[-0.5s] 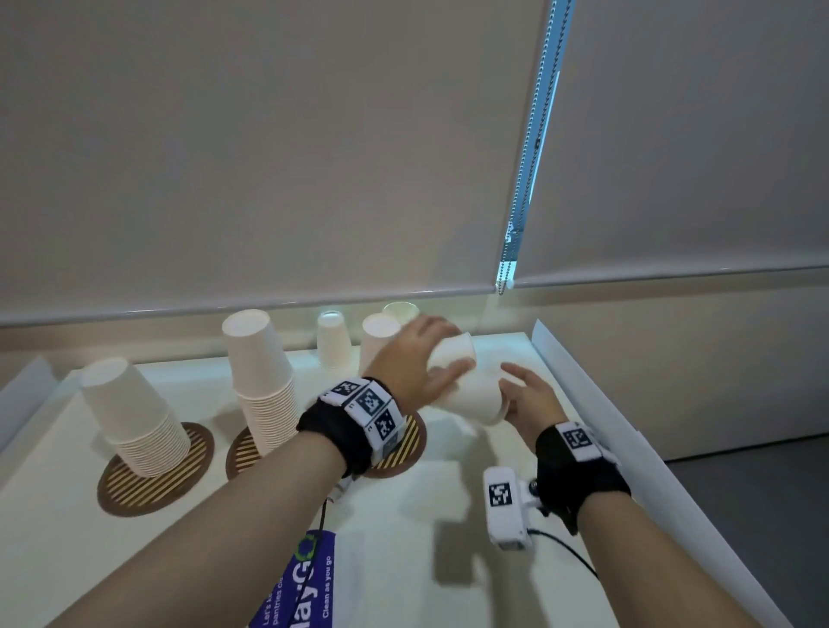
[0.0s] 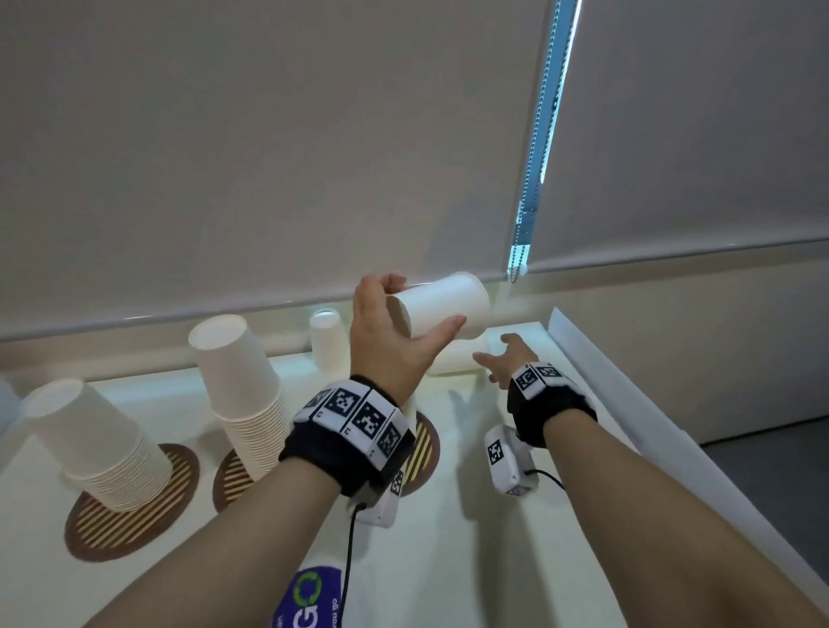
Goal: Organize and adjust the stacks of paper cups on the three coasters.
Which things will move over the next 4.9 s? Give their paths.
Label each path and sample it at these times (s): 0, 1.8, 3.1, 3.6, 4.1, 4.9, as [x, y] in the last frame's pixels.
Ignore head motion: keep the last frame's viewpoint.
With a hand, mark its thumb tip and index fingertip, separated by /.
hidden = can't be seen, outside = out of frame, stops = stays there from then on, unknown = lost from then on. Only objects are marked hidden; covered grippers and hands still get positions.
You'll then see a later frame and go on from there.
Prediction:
white paper cup: [440, 307] [391, 352] stops
white paper cup: [456, 356] hidden hidden [457, 329] [468, 342] [501, 268]
white paper cup: [401, 311] [401, 311] [374, 354] [369, 351] [364, 352] [344, 254]
left hand: [458, 315]/[402, 284] [425, 352]/[393, 324] [387, 362]/[372, 347] [378, 371]/[351, 355] [364, 352]/[348, 343] [286, 228]/[288, 220]
right hand: [471, 354]/[502, 340] [458, 343]/[452, 335] unknown

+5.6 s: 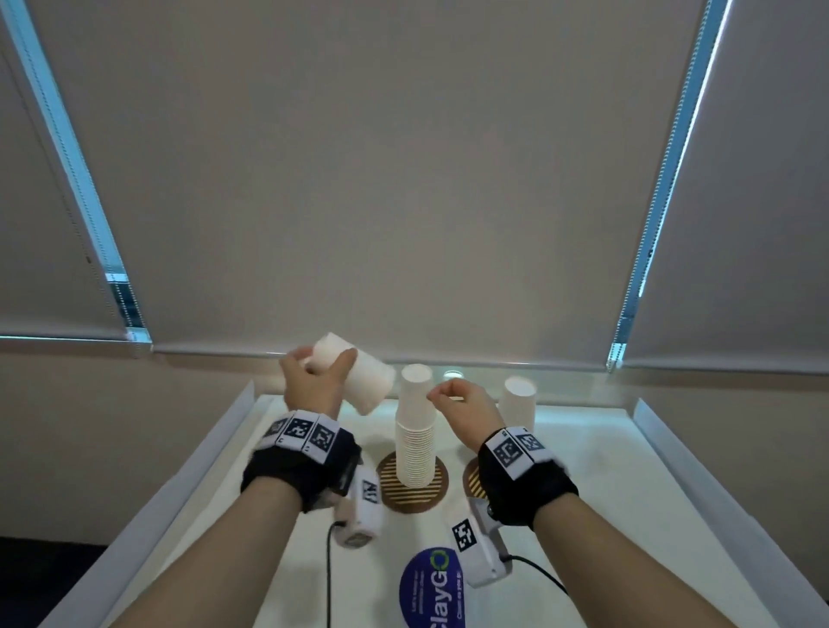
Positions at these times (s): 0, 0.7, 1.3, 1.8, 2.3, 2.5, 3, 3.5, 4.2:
white paper cup: [354, 373] [334, 390] [320, 401] [320, 401] [320, 401] [320, 401] [320, 401] hidden hidden
white paper cup: [453, 378] [453, 378] [446, 384] [447, 377] [449, 369] [440, 343] [389, 353] [306, 376] [324, 405]
left hand: [350, 352]/[313, 350] [355, 376]/[345, 370] [426, 396]/[416, 369] [424, 395]/[416, 371] [432, 406]/[418, 369] [414, 373]/[400, 342] [413, 371]/[391, 324] [332, 377]/[295, 356] [348, 411]/[310, 378]
right hand: [434, 391]/[428, 393] [499, 386]/[486, 385] [451, 388]/[455, 379] [449, 389]/[449, 379] [457, 371]/[458, 360] [457, 337]/[451, 325] [401, 354]/[391, 349] [503, 402]/[508, 383] [512, 401]/[512, 387]

